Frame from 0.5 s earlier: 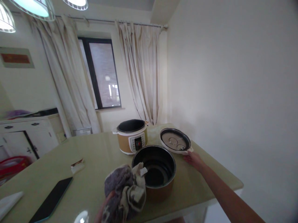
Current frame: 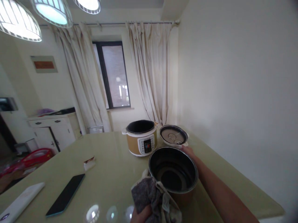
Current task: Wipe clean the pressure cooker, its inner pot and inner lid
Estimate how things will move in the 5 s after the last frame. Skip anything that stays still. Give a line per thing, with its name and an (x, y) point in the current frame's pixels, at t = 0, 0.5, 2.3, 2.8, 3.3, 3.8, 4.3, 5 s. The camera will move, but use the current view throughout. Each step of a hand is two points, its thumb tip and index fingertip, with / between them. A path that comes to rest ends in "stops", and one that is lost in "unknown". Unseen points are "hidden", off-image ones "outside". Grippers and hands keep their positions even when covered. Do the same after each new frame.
purple-gray patterned towel: hidden (170, 192) (119, 176) (152, 207) (156, 191) (161, 175) (156, 166) (141, 172)
copper inner pot with black lining: (170, 181) (177, 171) (212, 167) (218, 180) stops
gold and white pressure cooker body: (141, 138) (141, 138) (142, 162) (137, 159) stops

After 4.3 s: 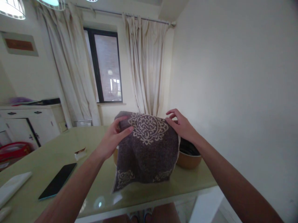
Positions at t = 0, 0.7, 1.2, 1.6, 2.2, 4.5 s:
purple-gray patterned towel: (147, 149) (133, 158) (132, 156) (133, 120) (136, 121) (123, 125)
left hand: (131, 126)/(128, 118) (122, 130)/(121, 125) (124, 142)/(127, 140) (121, 107)/(120, 106) (131, 104)/(131, 105) (112, 128)/(115, 133)
right hand: (167, 121)/(166, 116) (147, 126)/(147, 120) (151, 135)/(146, 137) (144, 104)/(146, 101) (129, 112)/(133, 106) (126, 127)/(123, 123)

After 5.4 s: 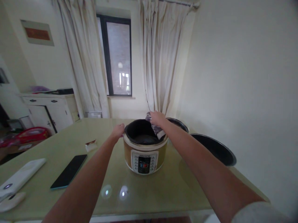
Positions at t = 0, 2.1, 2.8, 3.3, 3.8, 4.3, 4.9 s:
purple-gray patterned towel: (155, 126) (140, 136) (134, 137) (138, 140) (143, 136) (157, 124) (149, 125)
right hand: (150, 121)/(150, 116) (132, 138)/(132, 138) (131, 144)/(129, 135) (134, 144)/(132, 134) (137, 139)/(138, 136) (154, 137)/(153, 137) (149, 132)/(148, 133)

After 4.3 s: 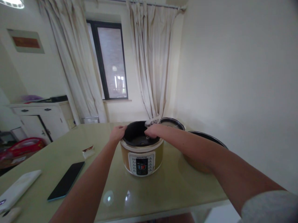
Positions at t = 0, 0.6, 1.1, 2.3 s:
purple-gray patterned towel: (153, 125) (145, 126) (140, 141) hidden
right hand: (151, 138)/(150, 138) (146, 133)/(145, 134) (133, 143)/(137, 143) unknown

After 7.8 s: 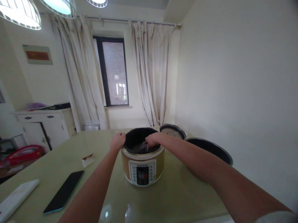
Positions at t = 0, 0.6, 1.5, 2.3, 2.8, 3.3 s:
purple-gray patterned towel: (147, 147) (147, 139) (150, 135) (164, 130) (141, 147) (138, 145)
right hand: (148, 151)/(147, 148) (130, 149)/(128, 149) (153, 131)/(148, 131) (162, 124)/(156, 123) (135, 148)/(140, 151) (131, 145)/(132, 149)

